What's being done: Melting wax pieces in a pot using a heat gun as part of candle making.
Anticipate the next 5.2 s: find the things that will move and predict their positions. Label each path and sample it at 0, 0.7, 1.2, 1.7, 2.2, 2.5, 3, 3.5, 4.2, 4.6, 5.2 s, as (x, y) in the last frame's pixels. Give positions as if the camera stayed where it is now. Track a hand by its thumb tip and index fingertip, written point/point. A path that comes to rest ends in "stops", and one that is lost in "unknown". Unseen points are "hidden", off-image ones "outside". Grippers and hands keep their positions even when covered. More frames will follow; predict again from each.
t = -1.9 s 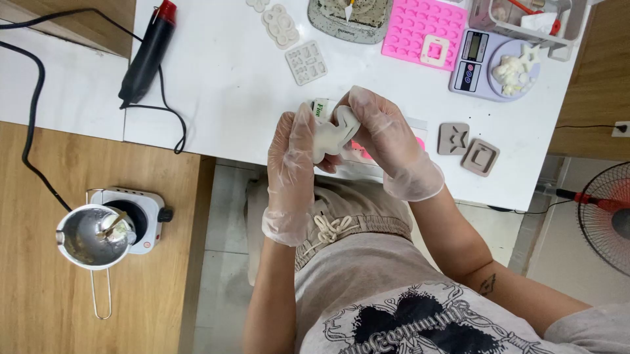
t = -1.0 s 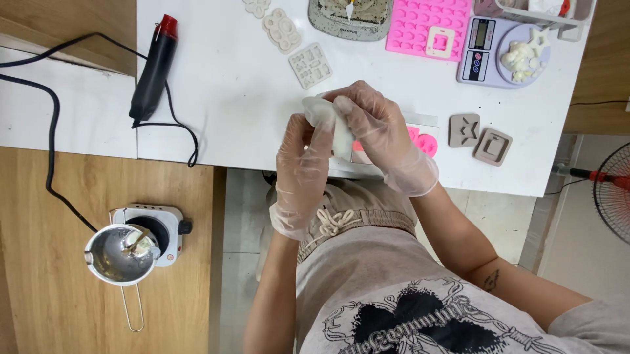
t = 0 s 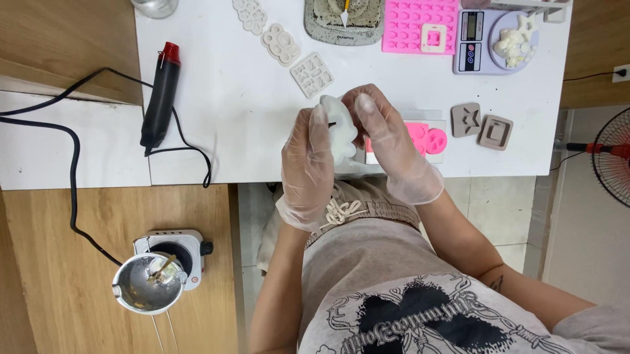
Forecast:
white silicone mold: (338, 128) (342, 129) (345, 129) (346, 129) (348, 131) (337, 124) (331, 112) (340, 122) (341, 120) (347, 118) (356, 118)
left hand: (322, 115)/(336, 117) (328, 110)/(338, 123) (325, 107)/(340, 125) (333, 107)/(341, 124) (336, 108)/(342, 125) (320, 101)/(329, 115) (331, 121)/(314, 106) (344, 133)/(338, 132) (336, 122)/(333, 117) (342, 117)/(346, 108) (353, 119)/(357, 111)
right hand: (364, 96)/(343, 107) (361, 97)/(348, 130) (359, 101)/(346, 126) (354, 95)/(351, 137) (344, 96)/(339, 123) (346, 120)/(334, 86) (345, 108)/(338, 101) (350, 115)/(347, 118) (352, 120)/(343, 89) (368, 120)/(353, 87) (372, 121)/(360, 92)

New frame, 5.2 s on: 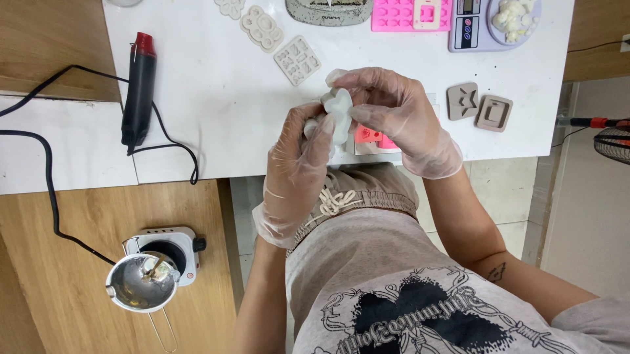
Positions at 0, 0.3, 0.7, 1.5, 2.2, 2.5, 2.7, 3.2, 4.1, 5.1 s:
white silicone mold: (336, 116) (337, 120) (339, 123) (346, 121) (340, 123) (337, 126) (334, 130) (332, 132) (332, 135) (328, 142)
left hand: (331, 120)/(336, 110) (330, 123)/(337, 113) (329, 128)/(336, 116) (338, 122)/(345, 110) (331, 127)/(340, 118) (329, 126)/(336, 122) (316, 117)/(329, 121) (313, 118)/(328, 129) (314, 119)/(328, 136) (308, 123)/(317, 139)
right hand: (354, 118)/(341, 87) (354, 118)/(341, 86) (354, 124)/(342, 92) (361, 117)/(347, 86) (346, 122)/(335, 90) (345, 122)/(330, 91) (345, 125)/(334, 99) (337, 127)/(333, 104) (336, 131)/(333, 107) (336, 133)/(331, 113)

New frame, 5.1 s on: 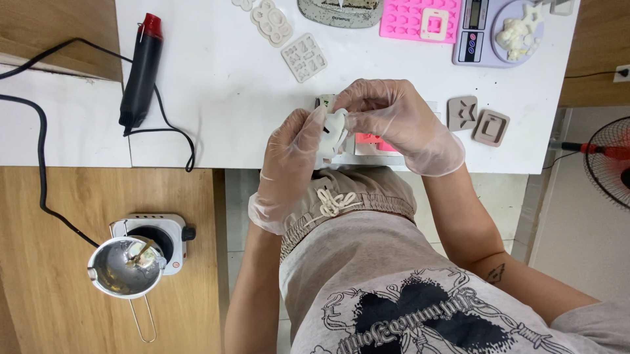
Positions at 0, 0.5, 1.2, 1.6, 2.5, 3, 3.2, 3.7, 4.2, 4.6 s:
white silicone mold: (332, 135) (246, 188) (112, 313) (102, 318) (111, 321) (116, 332) (123, 326) (123, 326) (123, 325) (129, 317)
small white wax fragment: hidden hidden hidden hidden (103, 328) (117, 271) hidden hidden hidden hidden
left hand: (313, 114)/(321, 131) (224, 173)/(244, 188) (82, 314)/(110, 305) (83, 311)/(103, 301) (99, 319)/(124, 307) (95, 350)/(113, 332) (105, 343)/(121, 327) (109, 344)/(115, 320) (106, 335)/(106, 320) (115, 319)/(122, 310)
right hand: (341, 125)/(338, 105) (252, 176)/(241, 161) (108, 312)/(78, 304) (104, 340)/(63, 326) (112, 335)/(98, 328) (111, 273)/(104, 261) (124, 286)/(118, 285) (83, 299)/(82, 289) (115, 318)/(105, 310) (122, 315)/(110, 307)

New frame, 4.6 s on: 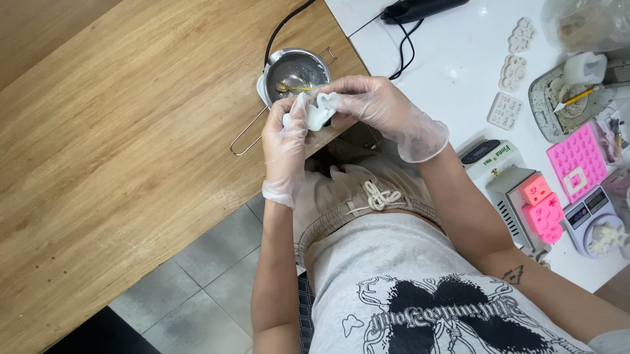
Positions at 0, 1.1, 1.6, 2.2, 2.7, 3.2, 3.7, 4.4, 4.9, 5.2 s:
white silicone mold: (315, 112) (284, 84) (279, 85) (305, 89) (321, 91) (327, 95) (327, 94) (326, 85) stops
left hand: (303, 101)/(305, 102) (288, 86)/(274, 78) (283, 85)/(271, 80) (283, 73)/(294, 76) (298, 68)/(309, 72) (308, 73)/(319, 77) (308, 75)/(319, 79) (298, 67)/(313, 72) stops
right hand: (332, 103)/(322, 88) (302, 89)/(300, 75) (304, 92)/(301, 86) (318, 82)/(308, 65) (337, 89)/(320, 72) (346, 99)/(334, 80) (344, 98)/(334, 80) (346, 84)/(334, 67) (339, 87)/(330, 70) (339, 90)/(332, 70)

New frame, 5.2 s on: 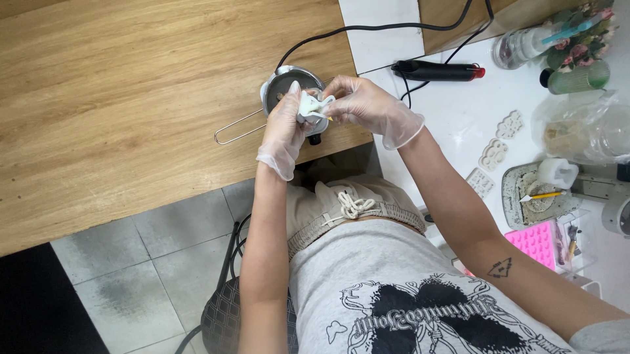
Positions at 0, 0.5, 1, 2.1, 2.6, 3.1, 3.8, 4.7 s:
white silicone mold: (313, 107) (313, 107) (309, 107) (300, 101) (306, 106) (287, 96) (294, 101) (302, 100)
left hand: (296, 81)/(312, 91) (293, 75)/(316, 90) (276, 88)/(309, 87) (286, 92)/(295, 97) (284, 85)/(291, 94) (267, 93)/(272, 96) (275, 92)/(279, 103) (298, 100)/(298, 107)
right hand: (325, 116)/(324, 97) (322, 121)/(324, 103) (317, 121)/(321, 103) (318, 119)/(315, 101) (319, 97)/(316, 84) (308, 105)/(304, 81) (296, 87)/(295, 86) (313, 86)/(311, 91)

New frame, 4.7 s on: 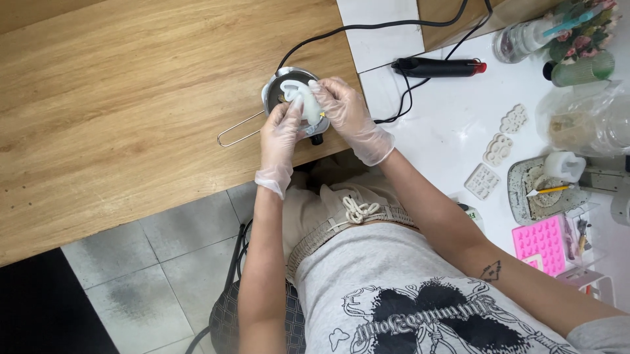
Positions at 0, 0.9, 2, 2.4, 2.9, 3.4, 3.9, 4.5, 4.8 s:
white silicone mold: (302, 100) (310, 102) (315, 112) (316, 111) (316, 113) (317, 118) (312, 118) (288, 106) (279, 100)
cream molded wax figure: (311, 109) (317, 109) (323, 118) (323, 117) (321, 119) (322, 123) (316, 122) (297, 110) (294, 101)
left hand: (298, 100)/(299, 107) (303, 102)/(311, 107) (317, 121)/(313, 127) (318, 123)/(312, 129) (319, 132)/(314, 125) (317, 135)/(313, 127) (308, 133)/(306, 128) (294, 122)/(290, 120) (295, 117)/(289, 118)
right hand: (313, 85)/(311, 91) (319, 82)/(318, 96) (325, 89)/(321, 104) (330, 92)/(324, 106) (330, 99)/(324, 110) (329, 110)/(326, 113) (321, 114)/(320, 115) (302, 96)/(291, 91) (293, 122)/(286, 91)

